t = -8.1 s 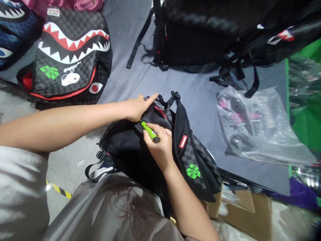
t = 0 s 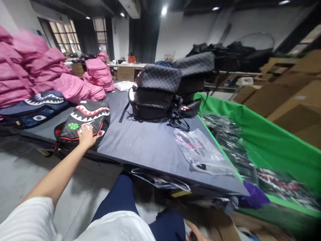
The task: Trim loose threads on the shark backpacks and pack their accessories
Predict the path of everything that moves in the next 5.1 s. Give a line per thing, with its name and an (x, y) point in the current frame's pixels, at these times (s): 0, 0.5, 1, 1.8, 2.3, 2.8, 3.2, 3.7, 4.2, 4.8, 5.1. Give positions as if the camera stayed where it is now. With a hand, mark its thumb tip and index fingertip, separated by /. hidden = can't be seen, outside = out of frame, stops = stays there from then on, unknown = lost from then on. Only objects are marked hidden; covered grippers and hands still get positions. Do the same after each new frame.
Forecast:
black checkered shark backpack: (85, 124) (96, 123) (139, 160) (133, 161) (129, 154) (131, 160) (127, 154) (129, 150) stops
green thread trimming pen: hidden hidden (171, 194) (168, 204) (173, 203) (179, 202) (170, 166) (171, 163) (168, 162) (168, 159) (167, 158)
left hand: (96, 134)/(88, 124) (97, 119)/(95, 118) (104, 169)/(105, 166) (166, 156)/(164, 150) (169, 164)/(157, 155) (148, 151)/(145, 142) (150, 160)/(150, 153) (154, 163)/(152, 160) stops

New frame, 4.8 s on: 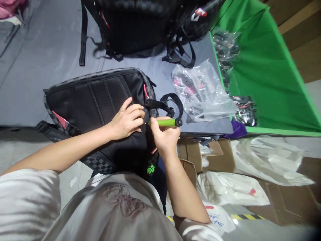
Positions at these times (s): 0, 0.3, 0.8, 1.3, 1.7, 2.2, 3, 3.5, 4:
black checkered shark backpack: (100, 119) (100, 119) (100, 117) (103, 119) (107, 129) (126, 158) (129, 145) (125, 142) (124, 141)
green thread trimming pen: (165, 123) (162, 122) (164, 120) (165, 121) (170, 140) (149, 152) (148, 143) (149, 130) (145, 128)
left hand: (144, 130)/(140, 124) (143, 129)/(140, 124) (143, 128)/(140, 124) (145, 129)/(140, 123) (131, 116)/(125, 105) (138, 134)/(138, 129) (134, 118)/(159, 97) (133, 113)/(151, 85) (134, 111)/(151, 81)
right hand: (151, 118)/(152, 123) (151, 117)/(152, 123) (151, 116)/(151, 122) (152, 116)/(151, 121) (159, 132)/(162, 120) (145, 146)/(140, 142) (139, 140)/(139, 134) (144, 133)/(141, 127) (142, 130)/(136, 125)

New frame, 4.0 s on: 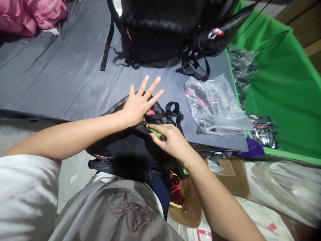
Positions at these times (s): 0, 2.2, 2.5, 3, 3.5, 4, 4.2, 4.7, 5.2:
black checkered shark backpack: (133, 142) (138, 145) (133, 142) (133, 138) (132, 139) (132, 139) (131, 139) (133, 152) (131, 154)
green thread trimming pen: (155, 132) (161, 134) (155, 131) (155, 130) (156, 132) (153, 131) (153, 131) (138, 139) (118, 144)
left hand: (146, 115)/(167, 88) (156, 122)/(172, 103) (143, 116)/(159, 93) (143, 117)/(160, 93) (147, 120)/(161, 94) (144, 118)/(160, 94) (145, 119)/(161, 93) (119, 126)/(133, 98) (102, 135)/(103, 97)
right hand: (152, 133)/(147, 128) (158, 136)/(155, 132) (152, 132)/(149, 127) (154, 132)/(146, 126) (152, 132)/(145, 126) (153, 133)/(145, 126) (152, 133)/(146, 126) (136, 140)/(130, 134) (113, 147)/(109, 140)

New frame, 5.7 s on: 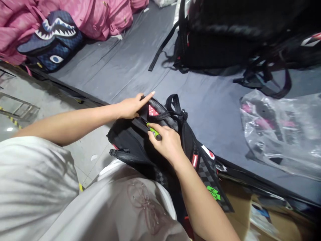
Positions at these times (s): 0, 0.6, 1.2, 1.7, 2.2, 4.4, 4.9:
green thread trimming pen: (154, 132) (155, 130) (157, 127) (159, 128) (156, 128) outside outside
left hand: (136, 114)/(153, 92) (143, 113)/(164, 92) (145, 112)/(166, 89) stops
right hand: (150, 132)/(148, 126) (151, 129)/(150, 123) (154, 128)/(153, 123) (155, 128)/(152, 122) (155, 129)/(150, 122) (312, 184)/(301, 173) (271, 155)/(266, 154)

